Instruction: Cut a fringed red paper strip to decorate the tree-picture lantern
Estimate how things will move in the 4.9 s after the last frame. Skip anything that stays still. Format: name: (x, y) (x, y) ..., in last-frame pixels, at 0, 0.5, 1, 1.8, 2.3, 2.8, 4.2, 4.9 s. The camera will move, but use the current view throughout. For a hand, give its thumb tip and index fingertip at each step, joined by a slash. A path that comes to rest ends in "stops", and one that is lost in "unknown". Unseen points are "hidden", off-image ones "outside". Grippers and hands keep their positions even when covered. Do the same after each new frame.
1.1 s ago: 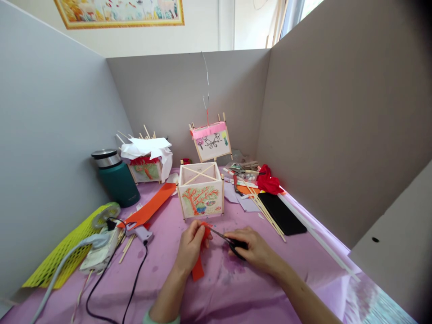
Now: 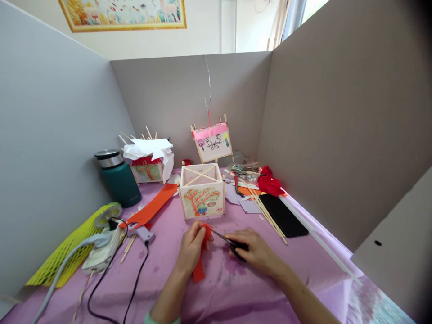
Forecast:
left hand: (208, 226)/(209, 234) (195, 219)/(195, 224) (200, 221)/(200, 227) (204, 223)/(204, 230) (205, 225)/(204, 230) (200, 222)/(201, 231) (206, 224)/(205, 230) (210, 225)/(207, 233)
right hand: (234, 249)/(222, 241) (233, 248)/(223, 239) (234, 247)/(224, 238) (232, 247)/(223, 237) (234, 247)/(224, 238) (240, 245)/(225, 230) (238, 246)/(226, 233) (238, 254)/(228, 241)

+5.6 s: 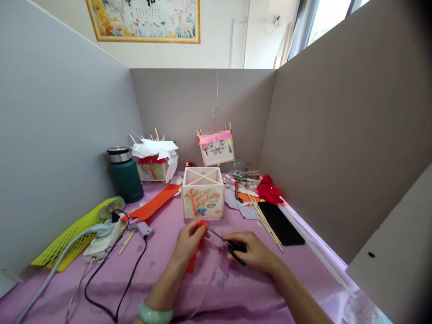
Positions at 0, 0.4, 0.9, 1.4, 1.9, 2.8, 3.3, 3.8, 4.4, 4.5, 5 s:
left hand: (207, 226)/(207, 231) (211, 229)/(211, 232) (211, 229)/(212, 233) stops

